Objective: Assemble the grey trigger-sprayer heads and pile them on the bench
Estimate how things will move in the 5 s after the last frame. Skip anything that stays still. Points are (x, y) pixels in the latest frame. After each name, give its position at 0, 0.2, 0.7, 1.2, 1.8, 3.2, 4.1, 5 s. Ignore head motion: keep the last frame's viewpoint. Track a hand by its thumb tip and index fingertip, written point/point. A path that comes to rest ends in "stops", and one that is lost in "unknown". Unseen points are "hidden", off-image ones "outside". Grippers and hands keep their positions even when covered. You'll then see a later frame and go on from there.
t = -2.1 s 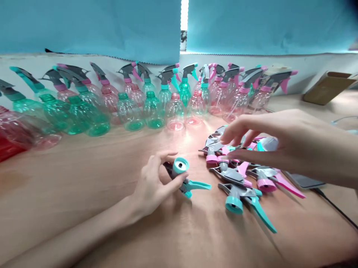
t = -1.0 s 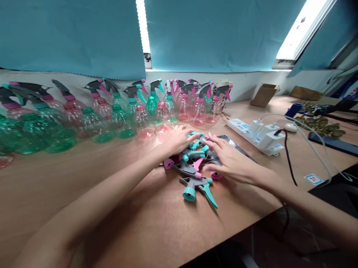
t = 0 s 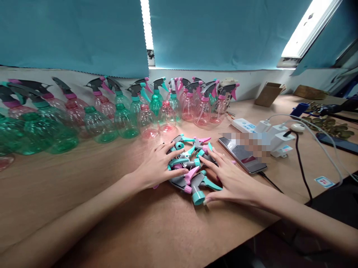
grey sprayer head with pink trigger: (160, 177) (158, 180) (153, 175) (158, 173) (134, 181) (124, 177) (123, 171) (126, 171)
grey sprayer head with pink trigger: (183, 181) (177, 181) (174, 180) (187, 173) (189, 178) stops
grey sprayer head with teal trigger: (200, 186) (195, 181) (189, 184) (195, 181) (202, 178) stops
grey sprayer head with pink trigger: (223, 171) (223, 168) (222, 163) stops
left hand: (187, 171)/(185, 150) (189, 159)/(188, 146) (161, 174)/(163, 164) (165, 179)/(167, 169) (147, 186)/(149, 166) (143, 182)/(146, 173) (142, 182)/(145, 168) (143, 182)/(147, 170)
right hand: (207, 202)/(200, 157) (197, 190)/(193, 151) (178, 213)/(162, 163) (184, 197)/(173, 161) (157, 174)/(160, 170) (156, 175)/(151, 173) (149, 167)/(156, 161) (151, 172)/(150, 169)

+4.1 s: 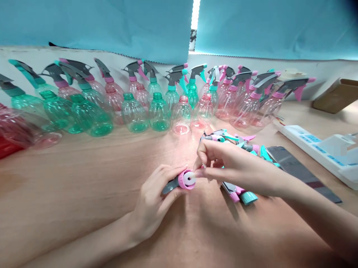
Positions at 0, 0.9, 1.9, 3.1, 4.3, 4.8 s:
grey sprayer head with pink trigger: (182, 181) (183, 181) (185, 184) (138, 166) (118, 169) (118, 169)
grey sprayer head with pink trigger: hidden hidden hidden hidden (209, 144) (200, 141)
left hand: (186, 188)/(189, 171) (185, 186)/(190, 173) (187, 190)/(192, 177) (146, 168)/(141, 158) (216, 137)/(219, 138) (204, 139)/(205, 137)
right hand: (199, 174)/(210, 168) (198, 178)/(198, 175) (199, 182)/(189, 163) (207, 185)/(204, 177) (264, 143)/(252, 136) (246, 144)/(239, 135)

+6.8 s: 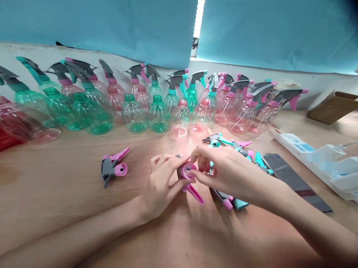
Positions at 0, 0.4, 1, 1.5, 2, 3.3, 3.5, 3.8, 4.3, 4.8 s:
grey sprayer head with pink trigger: (188, 174) (182, 174) (179, 171) (180, 172) (182, 175) (183, 173) (183, 173) (184, 174) (182, 177) (183, 177)
left hand: (189, 175)/(190, 161) (189, 175)/(189, 162) (185, 171)/(184, 159) (187, 173)/(186, 162) (189, 176)/(186, 164) (189, 179)/(182, 162) (189, 179)/(183, 162) (190, 181)/(185, 164) (191, 181)/(187, 166) (191, 183)/(187, 165)
right hand: (197, 172)/(196, 169) (194, 175)/(191, 184) (186, 165)/(179, 165) (186, 170)/(185, 168) (189, 175)/(190, 172) (193, 175)/(193, 179) (195, 177)/(190, 177) (197, 174)/(193, 175) (200, 177)/(193, 174) (200, 177)/(193, 174)

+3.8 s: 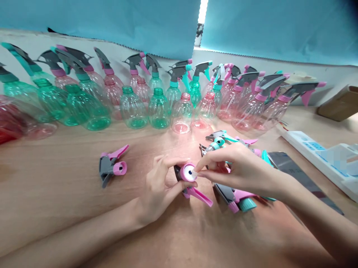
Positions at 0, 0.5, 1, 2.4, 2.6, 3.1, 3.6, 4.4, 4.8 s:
grey sprayer head with pink trigger: (188, 176) (186, 180) (187, 180) (107, 215) (99, 215) (100, 199) stops
grey sprayer head with pink trigger: (229, 196) (229, 196) (229, 196) (229, 196) (229, 196) (229, 196) (230, 189) (199, 187) (198, 189)
left hand: (194, 182)/(188, 165) (194, 183)/(191, 167) (195, 185)/(191, 166) (123, 206)/(133, 187) (123, 201)/(132, 183) (186, 174)/(193, 171) (241, 179)/(221, 177) (202, 187)/(204, 174) (204, 191)/(203, 179)
right hand: (201, 176)/(197, 176) (204, 178)/(197, 175) (204, 178)/(197, 175) (198, 186)/(191, 183) (200, 181)/(194, 177) (228, 151)/(223, 144) (241, 162)/(242, 155) (225, 166)/(223, 166) (213, 184)/(219, 188)

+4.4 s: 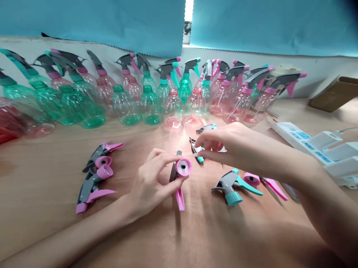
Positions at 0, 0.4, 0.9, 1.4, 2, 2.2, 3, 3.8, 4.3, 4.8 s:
grey sprayer head with pink trigger: (181, 173) (178, 175) (176, 176) (178, 176) (176, 174) (177, 175) (180, 182) (175, 173) stops
left hand: (184, 174)/(185, 162) (185, 177)/(183, 165) (180, 175)/(186, 162) (180, 176)/(185, 166) (178, 175)/(183, 162) (179, 175)/(185, 165) (183, 182)/(186, 172) (178, 174)/(180, 164) stops
right hand: (203, 153)/(202, 154) (191, 169)/(197, 173) (183, 177)/(193, 166) (188, 178)/(191, 173) (181, 175)/(191, 167) (184, 178)/(193, 170) (191, 176)/(192, 173) (185, 161)/(189, 162) (185, 163)/(184, 164) (191, 168)/(189, 172)

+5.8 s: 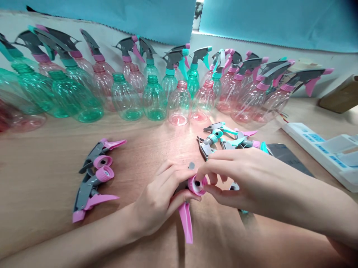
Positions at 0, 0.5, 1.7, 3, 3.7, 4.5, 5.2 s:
grey sprayer head with pink trigger: (191, 188) (190, 185) (136, 162) (121, 174) stops
grey sprayer head with teal trigger: hidden hidden (204, 153) (214, 155) (191, 191) (191, 194) (187, 192)
left hand: (198, 193)/(200, 178) (195, 188)/(197, 172) (137, 160)/(145, 143) (218, 143)/(217, 130) (194, 180)/(195, 170) (191, 188)/(195, 178) (191, 187)/(190, 180)
right hand: (212, 185)/(205, 186) (198, 181)/(205, 183) (196, 180)/(190, 181) (230, 131)/(224, 128) (200, 177)/(201, 167) (194, 191)/(204, 181) (188, 194)/(203, 178)

